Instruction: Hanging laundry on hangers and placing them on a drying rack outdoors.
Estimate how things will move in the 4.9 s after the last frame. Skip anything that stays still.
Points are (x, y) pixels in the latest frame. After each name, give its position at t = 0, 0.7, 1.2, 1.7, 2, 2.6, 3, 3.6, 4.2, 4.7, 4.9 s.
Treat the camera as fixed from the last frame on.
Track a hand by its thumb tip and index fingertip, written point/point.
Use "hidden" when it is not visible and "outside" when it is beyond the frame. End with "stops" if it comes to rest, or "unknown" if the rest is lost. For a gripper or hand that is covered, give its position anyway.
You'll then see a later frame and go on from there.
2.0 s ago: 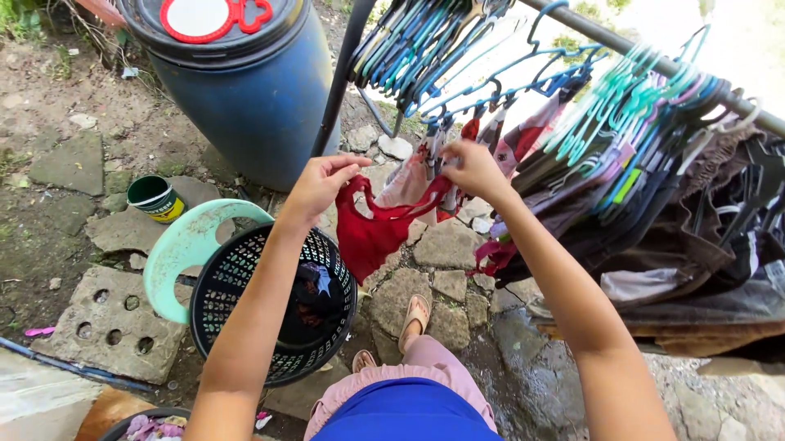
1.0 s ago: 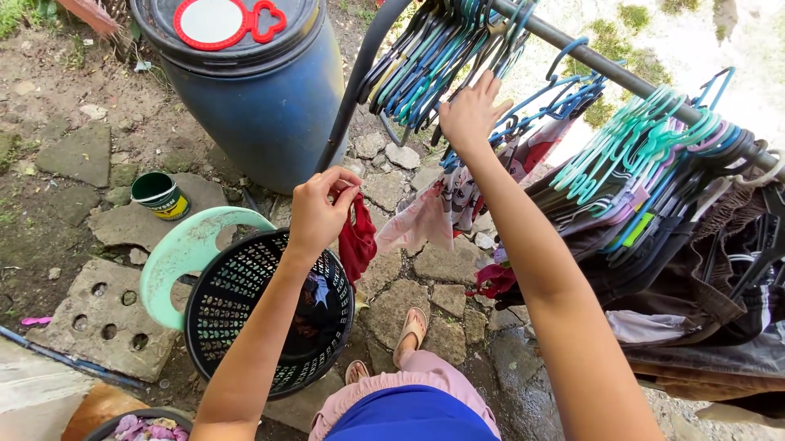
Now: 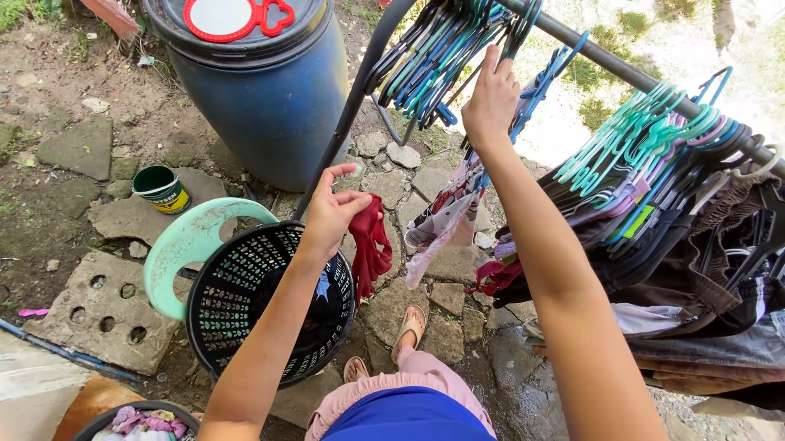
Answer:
red tank top: (369, 243) (373, 230) (344, 219) (361, 246) (390, 277) (439, 328) (518, 368) (587, 435) (639, 432) (583, 376) (567, 387)
black plastic hanger: (488, 55) (492, 63) (500, 198) (451, 253) (500, 235) (473, 270) (544, 333) (658, 391) (654, 378) (583, 370) (571, 375)
bunch of dark clothes on black hangers: (638, 251) (638, 251) (638, 251) (638, 251) (638, 251) (638, 251) (638, 251) (638, 251) (638, 251) (638, 251) (632, 275)
left hand: (367, 201)/(353, 171) (365, 186)/(372, 194) (341, 170)/(349, 153) (371, 217)/(382, 190) (405, 235)/(420, 216) (403, 271)/(412, 258) (466, 306)/(471, 292) (580, 351)/(589, 327) (645, 398)/(621, 405) (599, 375)/(578, 383) (584, 389)/(561, 391)
right hand: (489, 100)/(499, 47) (483, 117)/(481, 70) (552, 247)/(560, 211) (512, 310)/(514, 297) (511, 296)/(529, 312) (543, 311)/(544, 305) (607, 386)/(639, 373) outside outside/(675, 440) (671, 311)/(672, 297) (675, 257)/(689, 240)

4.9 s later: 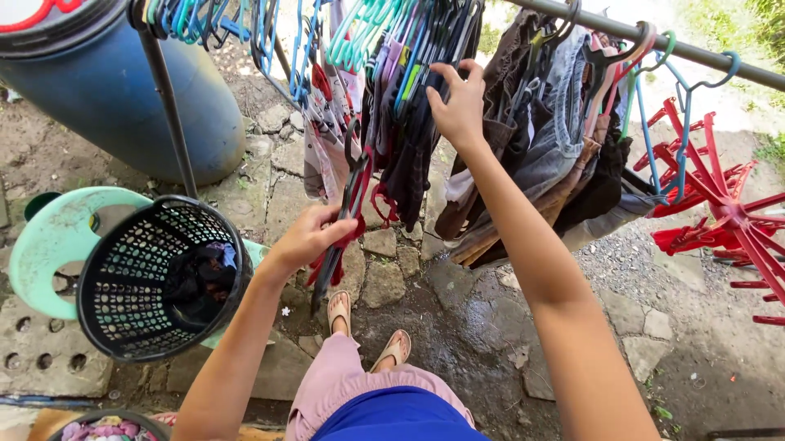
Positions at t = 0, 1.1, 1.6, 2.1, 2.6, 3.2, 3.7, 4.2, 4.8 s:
red tank top: (343, 227) (353, 193) (353, 189) (375, 182) (369, 173) (350, 178) (346, 178) (356, 132) (429, 129)
black plastic hanger: (343, 214) (330, 166) (333, 152) (344, 153) (342, 147) (323, 148) (315, 154) (343, 78) (454, 55)
blue clip hanger with maroon garments: (415, 61) (454, 47) (472, 59) (466, 66) (460, 61) (440, 54) (458, 60) (431, 115) (436, 245)
lime green top on hanger: (411, 81) (447, 95) (453, 112) (443, 87) (449, 79) (464, 127) stops
bunch of dark clothes on black hangers: (423, 129) (467, 150) (485, 174) (467, 151) (455, 149) (478, 144) stops
left hand: (352, 221)/(346, 235) (326, 196)/(331, 199) (323, 181)/(321, 185) (343, 176)/(336, 180) (342, 173)/(336, 178) (316, 178)/(325, 180) (310, 182)/(313, 186) (354, 104)/(341, 115) (475, 54)/(454, 68)
right hand: (429, 90)/(433, 70) (468, 86)/(475, 54) (485, 93)/(494, 63) (478, 75)/(491, 52) (458, 74)/(471, 67) (438, 79)/(448, 54) (455, 60)/(445, 66) (429, 178)/(424, 182) (454, 308)/(453, 314)

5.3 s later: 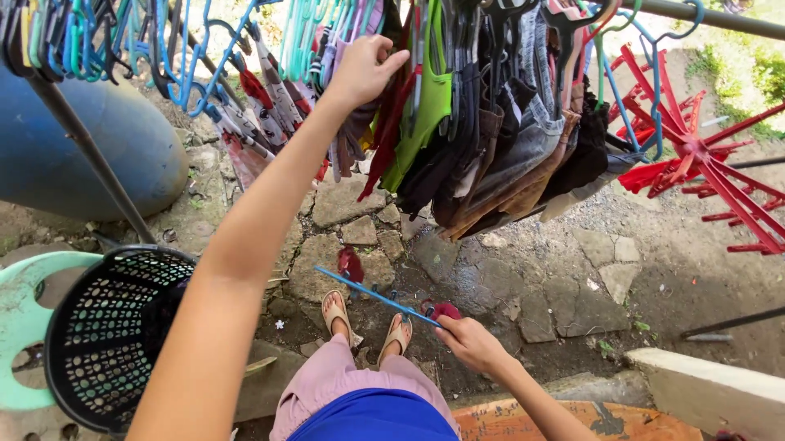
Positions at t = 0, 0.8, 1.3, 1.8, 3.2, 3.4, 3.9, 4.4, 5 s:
blue clip hanger with maroon garments: (380, 298) (251, 186) (228, 82) (240, 21) (225, 130) stops
black garment with maroon band: hidden hidden hidden hidden (198, 333) (198, 333) (198, 333) (189, 322) (144, 341)
blue clip hanger with patterned cloths: (251, 104) (255, 89) (245, 89) (217, 94) (210, 156) stops
left hand: (405, 53)/(383, 62) (231, 78)/(222, 86) (217, 70)/(215, 85) (164, 55)/(169, 69) (101, 382)/(103, 376) (141, 407)/(140, 404) (161, 370)/(162, 366) (150, 370)/(148, 366) (104, 377)/(133, 372)
right hand: (438, 332)/(443, 330) (275, 252)/(259, 251) (230, 124)/(218, 124) (236, 29)/(227, 32) (112, 269)/(75, 237) (117, 314)/(76, 291) (186, 341)/(164, 326) (196, 342)/(164, 343) (100, 351)/(104, 340)

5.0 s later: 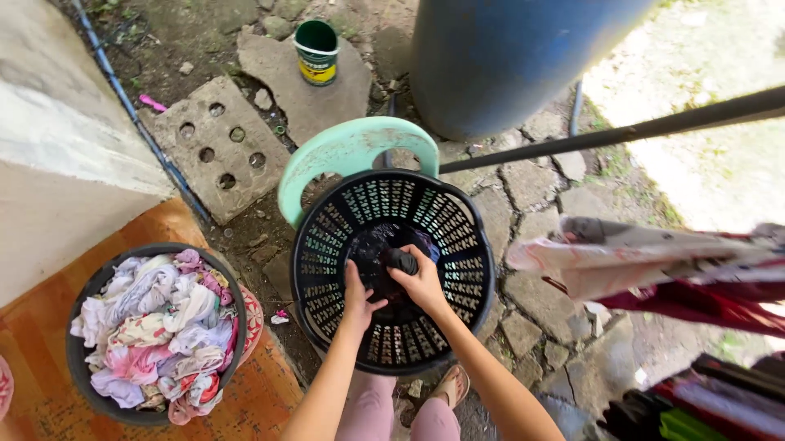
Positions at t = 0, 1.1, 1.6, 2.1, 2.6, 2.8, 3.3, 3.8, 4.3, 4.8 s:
black garment with maroon band: (386, 263) outside outside outside outside outside outside (612, 405) (604, 408) (648, 387)
left hand: (349, 263)/(350, 265) outside outside outside outside outside outside (658, 357)/(604, 349) (624, 422)/(656, 423) outside
right hand: (390, 270)/(397, 261) outside outside outside outside outside outside outside (706, 421)/(685, 405) (668, 409)/(690, 407)

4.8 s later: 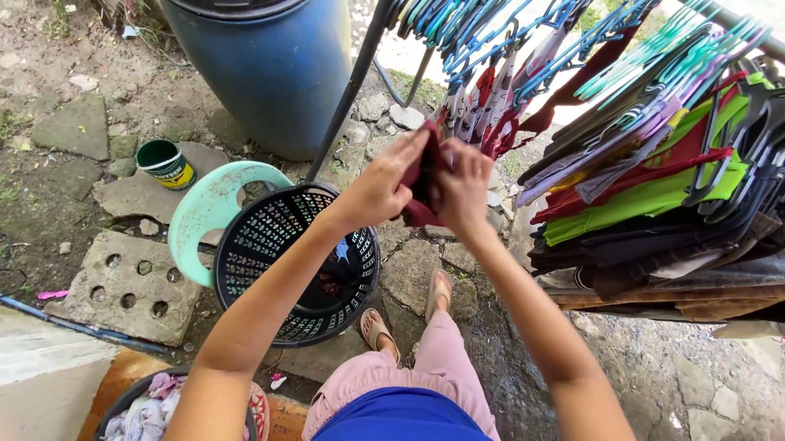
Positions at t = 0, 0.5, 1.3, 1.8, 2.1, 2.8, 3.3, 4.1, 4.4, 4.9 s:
black garment with maroon band: (423, 184) (385, 149) (371, 128) (378, 132) (370, 135) (395, 129) (380, 124) (381, 129) stops
bunch of empty colorful hangers: (442, 22) (442, 22) outside outside outside outside outside outside outside outside
left hand: (402, 185)/(424, 128) (305, 125)/(315, 87) (348, 121)/(351, 81) (356, 125)/(359, 87) (352, 127)/(355, 89) (378, 110)/(382, 76) (362, 108)/(367, 71) (362, 110)/(367, 73) (364, 111)/(368, 77) (361, 111)/(371, 78)
right hand: (426, 184)/(425, 172) (457, 144)/(446, 137) (480, 6)/outside (469, 1)/outside (485, 12)/outside outside (450, 7)/(469, 7) outside (459, 5)/(466, 2) outside

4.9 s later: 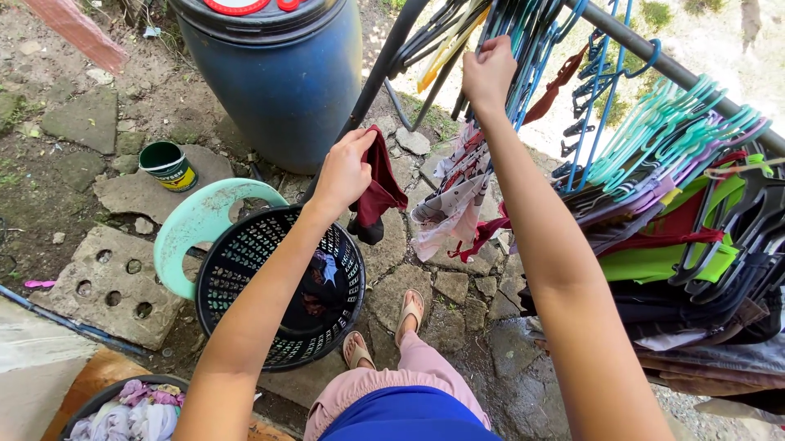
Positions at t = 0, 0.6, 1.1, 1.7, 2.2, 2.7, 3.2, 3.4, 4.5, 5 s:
black garment with maroon band: (375, 186) (360, 161) (358, 197) (305, 237) (286, 228) (365, 223) (464, 229) (492, 241) (516, 282) (505, 292)
black plastic hanger: (476, 64) (427, 204) (404, 146) (318, 146) (265, 190) (338, 178) (491, 197) (506, 207) (533, 226) (519, 258)
left hand: (359, 161)/(373, 130) (334, 153)/(363, 110) (361, 150)/(366, 138) (263, 189)/(262, 183) (218, 216)/(211, 206) (291, 188)/(289, 178) (374, 148)/(383, 144) (422, 147)/(430, 141) (502, 220)/(489, 207) (519, 276)/(509, 277)
right hand: (472, 54)/(482, 48) (471, 267)/(474, 254) (459, 167)/(455, 163) (354, 233)/(354, 202) (390, 194)/(379, 172) (412, 170)/(417, 141) (567, 262)/(567, 255) (586, 274)/(589, 270) (564, 310)/(562, 301) (662, 257)/(661, 251)

